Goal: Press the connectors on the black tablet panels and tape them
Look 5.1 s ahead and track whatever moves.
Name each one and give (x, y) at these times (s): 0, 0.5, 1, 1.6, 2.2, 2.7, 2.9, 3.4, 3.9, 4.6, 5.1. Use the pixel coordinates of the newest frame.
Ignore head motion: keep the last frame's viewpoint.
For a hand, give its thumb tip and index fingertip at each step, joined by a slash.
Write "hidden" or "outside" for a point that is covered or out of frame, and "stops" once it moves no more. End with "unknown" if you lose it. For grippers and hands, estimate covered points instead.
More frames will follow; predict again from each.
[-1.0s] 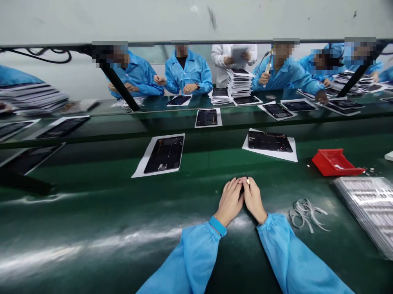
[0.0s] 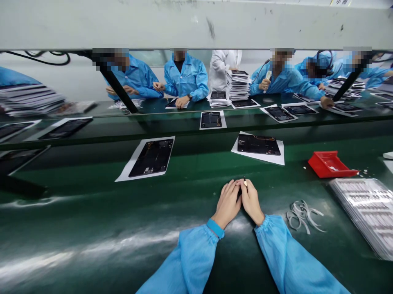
black tablet panel with white paper sheet: (259, 145) (259, 145) (259, 145) (259, 145) (259, 145) (250, 143) (250, 151) (226, 207) (223, 232) stops
black tweezers with a yellowish band: (245, 183) (245, 183) (246, 183) (252, 183) (250, 183) (250, 183) (252, 182) (250, 181) (272, 191) (253, 199) (252, 200)
left hand: (240, 196)/(243, 183) (240, 196)/(243, 183) (241, 196)/(243, 183) (239, 192)/(243, 184) (213, 153)/(208, 149) (214, 148)/(216, 150) (227, 155)/(228, 156) (222, 233)/(224, 229) (233, 268)/(244, 276) (230, 199)/(230, 201) (228, 202)/(229, 203)
right hand: (242, 183)/(236, 183) (242, 183)/(236, 183) (243, 183)/(236, 183) (248, 181)/(242, 183) (247, 181)/(241, 184) (248, 181)/(241, 183) (251, 181)/(243, 183) (248, 180)/(242, 184) (262, 186)/(253, 190) (239, 200)/(239, 202) (239, 200)/(238, 202)

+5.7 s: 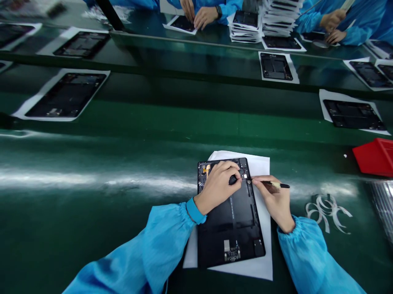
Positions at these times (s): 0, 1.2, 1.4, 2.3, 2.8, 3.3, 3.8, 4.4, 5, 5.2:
black tweezers with a yellowish band: (273, 184) (273, 179) (272, 177) (269, 179) (266, 180) (271, 180) (272, 180) (278, 176) (270, 225) outside
left hand: (239, 179)/(240, 181) (238, 180)/(240, 181) (238, 180)/(240, 181) (238, 180)/(240, 182) (238, 180)/(239, 183) (238, 180)/(238, 183) (239, 177)/(243, 170) (228, 177)/(229, 171) (227, 233)/(227, 240) outside
right hand: (255, 181)/(253, 180) (256, 176)/(255, 176) (254, 175)/(254, 175) (251, 178)/(250, 177) (250, 179)/(248, 179) (253, 178)/(253, 179) (255, 178)/(255, 179) (282, 171)/(266, 173) (261, 223)/(247, 207) (244, 281)/(225, 273)

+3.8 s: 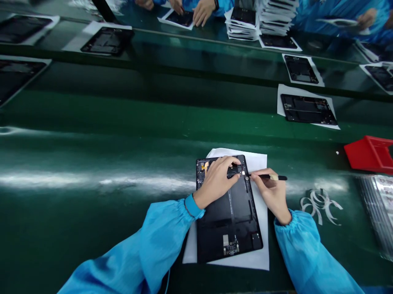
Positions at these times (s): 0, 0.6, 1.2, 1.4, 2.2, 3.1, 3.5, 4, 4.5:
black tweezers with a yellowish band: (269, 176) (275, 172) (267, 218) (243, 289) outside (334, 222) (266, 232) (249, 222) (255, 230)
thin white tape backing strip: hidden hidden hidden (235, 263) (244, 257) (320, 207) hidden hidden hidden
left hand: (237, 174)/(241, 167) (227, 174)/(228, 168) (226, 227)/(226, 234) outside (248, 286)/(255, 284) unknown
right hand: (253, 174)/(253, 176) (279, 168)/(264, 170) (259, 217)/(246, 202) (243, 272)/(225, 264) (266, 290)/(246, 269) (331, 220)/(324, 209) (269, 223)/(260, 211) (254, 217)/(237, 203) (258, 222)/(240, 203)

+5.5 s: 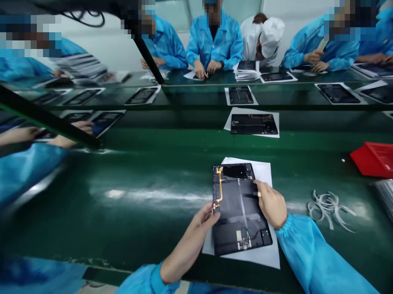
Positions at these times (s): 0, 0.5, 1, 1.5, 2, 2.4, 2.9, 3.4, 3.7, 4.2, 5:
black tablet panel with white paper sheet: (239, 207) (200, 143) (194, 120) (183, 124) stops
black tablet panel with white paper sheet: (254, 124) (254, 124) (254, 124) (245, 122) (248, 174) (252, 214) (248, 214) stops
black tweezers with a yellowish band: (259, 194) (263, 187) (263, 187) (262, 186) (282, 176) (272, 193) (284, 189) (284, 188) (284, 188) (280, 184) (284, 185)
left hand: (217, 210)/(217, 201) (183, 147)/(177, 141) (201, 122)/(199, 117) (221, 121)/(220, 123) (240, 196)/(239, 188) unknown
right hand: (263, 191)/(253, 182) (267, 185)/(259, 176) (267, 187)/(257, 176) (267, 186)/(258, 174) (272, 170)/(265, 175) (265, 192)/(270, 197) (280, 181)/(274, 187) (270, 187)/(271, 187) (270, 186)/(271, 187) (266, 183)/(266, 184) (270, 184)/(271, 186)

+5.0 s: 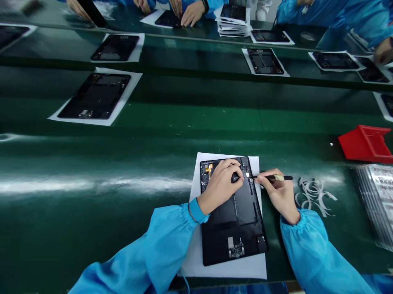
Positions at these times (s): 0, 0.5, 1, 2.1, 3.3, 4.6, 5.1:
black tweezers with a yellowish band: (274, 177) (273, 180) (271, 175) (270, 174) (285, 171) (266, 171) (266, 171)
left hand: (241, 177)/(243, 177) (241, 178)/(244, 173) (241, 177)/(244, 175) (239, 177)/(245, 176) (232, 181)/(232, 178) (243, 194)/(243, 179) (243, 193)/(242, 179)
right hand: (258, 177)/(259, 177) (259, 180)/(258, 180) (256, 176)/(256, 177) (254, 176)/(255, 175) (284, 165)/(270, 168) (252, 177)/(254, 174) (252, 176)/(256, 175)

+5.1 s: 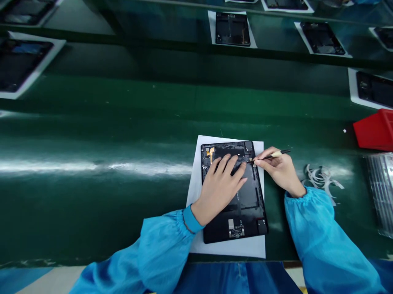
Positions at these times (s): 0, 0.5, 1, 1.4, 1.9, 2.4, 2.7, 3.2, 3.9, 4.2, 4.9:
black tweezers with a yellowish band: (271, 156) (272, 155) (277, 157) (281, 158) (290, 157) (292, 221) outside outside outside outside (268, 286)
left hand: (245, 178)/(245, 164) (244, 178)/(244, 164) (245, 179)/(246, 164) (245, 179)/(246, 165) (235, 170)/(235, 161) (237, 214)/(238, 218) outside (246, 275)/(254, 277) (240, 270)/(247, 268) (245, 266)/(256, 264) (246, 274)/(254, 254)
right hand: (255, 161)/(259, 160) (255, 161)/(261, 160) (258, 164)/(266, 160) (262, 163)/(268, 160) (293, 149)/(277, 158) (276, 207)/(258, 196) (242, 281)/(224, 260) outside/(250, 274) outside/(250, 262) outside/(257, 257) (261, 263)/(254, 253)

